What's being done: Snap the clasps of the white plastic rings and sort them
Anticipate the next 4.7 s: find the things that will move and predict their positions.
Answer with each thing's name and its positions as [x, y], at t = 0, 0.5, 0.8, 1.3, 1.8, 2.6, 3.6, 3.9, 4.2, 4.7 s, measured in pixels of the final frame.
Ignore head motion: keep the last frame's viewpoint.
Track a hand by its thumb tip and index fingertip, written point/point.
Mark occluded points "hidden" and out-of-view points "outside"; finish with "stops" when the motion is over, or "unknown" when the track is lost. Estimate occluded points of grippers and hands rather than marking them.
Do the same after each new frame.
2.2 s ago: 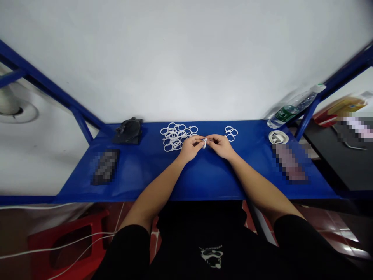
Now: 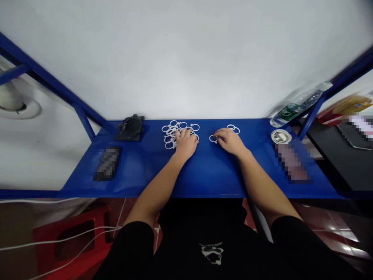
white plastic ring: [213, 139] [225, 133] stops
white plastic ring: [195, 138] [201, 135] [203, 136] [207, 137] [204, 136] [207, 139] [214, 130] [221, 127] stops
white plastic ring: hidden hidden hidden hidden hidden hidden [191, 134] [193, 130] [199, 137] [202, 134]
left hand: [197, 140]/[197, 141] [203, 139]/[202, 139] [205, 140]/[206, 134] [206, 141]/[207, 133] [199, 134]/[201, 130] [204, 139]/[205, 139] [192, 138]/[192, 136] [193, 137]/[192, 129] [199, 137]/[201, 131] [199, 136]/[202, 133]
right hand: [219, 138]/[212, 137] [221, 135]/[225, 133] [212, 136]/[213, 133] [209, 136]/[211, 138] [206, 141]/[206, 141] [209, 140]/[206, 140] [207, 144]/[205, 137] [211, 139]/[212, 130] [205, 144]/[201, 132] [205, 143]/[205, 137]

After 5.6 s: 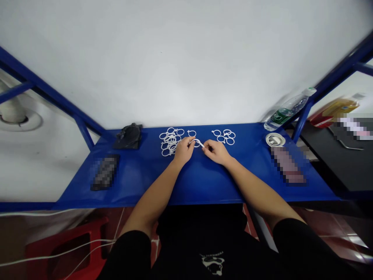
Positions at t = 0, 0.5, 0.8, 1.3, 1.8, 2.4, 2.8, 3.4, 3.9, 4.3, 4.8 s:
white plastic ring: [199, 143] [202, 144] [199, 141] [201, 146] [202, 147] [203, 149] [203, 150] [205, 147] [209, 142] [213, 139] [213, 139]
white plastic ring: [192, 133] [192, 133] [192, 133] [192, 133] [192, 133] [192, 133] [192, 133] [192, 133] [192, 134] [197, 145] [202, 154]
left hand: [193, 141]/[195, 137] [182, 137]/[184, 133] [190, 139]/[193, 135] [199, 143]/[200, 144] [199, 145]/[200, 146] [201, 146]/[202, 147] [202, 146]/[202, 148] [201, 147]/[203, 145] [202, 148]/[200, 136] [201, 149]/[203, 144] [203, 152]/[206, 148]
right hand: [203, 149]/[204, 150] [207, 147]/[208, 149] [202, 149]/[201, 148] [205, 149]/[198, 148] [204, 146]/[201, 146] [204, 146]/[204, 147] [204, 147]/[204, 148] [205, 145]/[205, 146] [207, 145]/[206, 144] [208, 143]/[207, 142] [207, 150]/[205, 150]

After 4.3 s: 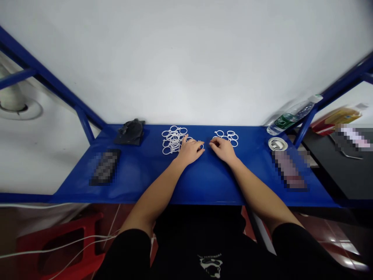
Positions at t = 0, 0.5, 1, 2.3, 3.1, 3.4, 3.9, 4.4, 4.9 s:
white plastic ring: [200, 145] [204, 154] [204, 143] hidden hidden hidden hidden hidden hidden
white plastic ring: hidden [190, 140] [190, 140] hidden [208, 142] [209, 145] [210, 146] [207, 149] [206, 153]
left hand: [203, 149]/[205, 145] [205, 153]/[208, 149] [204, 147]/[205, 146] [200, 144]/[199, 141] [205, 147]/[207, 148] [207, 150]/[208, 149] [198, 143]/[197, 142] [205, 145]/[204, 146] [207, 147]/[206, 150]
right hand: [211, 143]/[210, 143] [208, 151]/[207, 151] [208, 147]/[208, 148] [210, 144]/[210, 145] [212, 138]/[208, 136] [209, 142]/[206, 138] [210, 141]/[207, 138] [207, 146]/[204, 141] [206, 146]/[206, 147]

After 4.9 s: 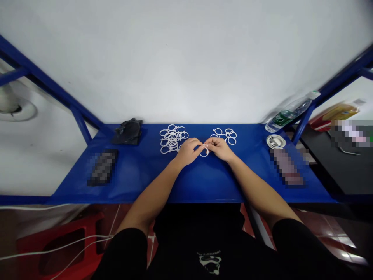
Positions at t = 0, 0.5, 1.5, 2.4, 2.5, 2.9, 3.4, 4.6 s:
white plastic ring: [204, 152] [206, 150] [212, 133] stops
white plastic ring: hidden hidden [186, 135] [203, 144] [203, 144] [203, 144] [202, 145] [206, 146]
left hand: [205, 146]/[204, 148] [204, 144]/[204, 146] [184, 136]/[186, 138] [202, 143]/[202, 141] [200, 143]/[203, 139] [201, 144]/[207, 137] [202, 144]/[203, 147] [185, 137]/[186, 136]

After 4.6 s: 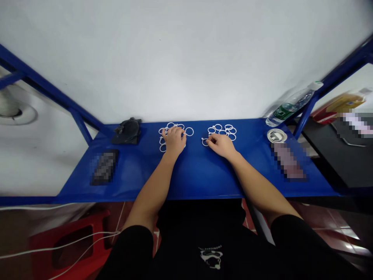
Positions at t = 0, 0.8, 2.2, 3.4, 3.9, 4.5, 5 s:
white plastic ring: [189, 131] [206, 141] [205, 151] [205, 148] stops
white plastic ring: hidden hidden [180, 135] [201, 136] [201, 137] [203, 139] [206, 137]
left hand: [184, 134]/[185, 134] [202, 141]/[203, 141] [186, 137]/[183, 135] [198, 138]/[199, 133] [201, 140]/[201, 140] [201, 140]/[202, 142] [200, 138]/[200, 138]
right hand: [207, 141]/[210, 143] [205, 141]/[202, 136] [204, 148]/[200, 148] [203, 142]/[202, 141] [205, 140]/[201, 139] [205, 142]/[204, 143] [206, 140]/[203, 141]

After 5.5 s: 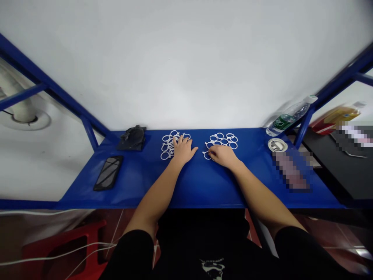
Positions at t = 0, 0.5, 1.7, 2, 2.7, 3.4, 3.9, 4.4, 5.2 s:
white plastic ring: [186, 137] [194, 145] [206, 153] [205, 151] [205, 150] [205, 150] hidden hidden hidden
white plastic ring: hidden hidden hidden hidden [179, 140] [182, 142] [206, 146] [205, 151] [205, 150]
left hand: [197, 147]/[194, 142] [196, 149]/[195, 148] [205, 149]/[205, 150] [204, 148]/[205, 150] [181, 142]/[181, 142] [184, 143]/[183, 143] [206, 153]/[205, 152] [205, 151]/[206, 151] [205, 149]/[204, 151]
right hand: [211, 154]/[209, 154] [209, 148]/[208, 147] [209, 151]/[207, 151] [208, 150]/[206, 152] [210, 154]/[207, 153] [208, 151]/[205, 151] [210, 146]/[205, 142] [207, 149]/[205, 150] [207, 149]/[205, 150]

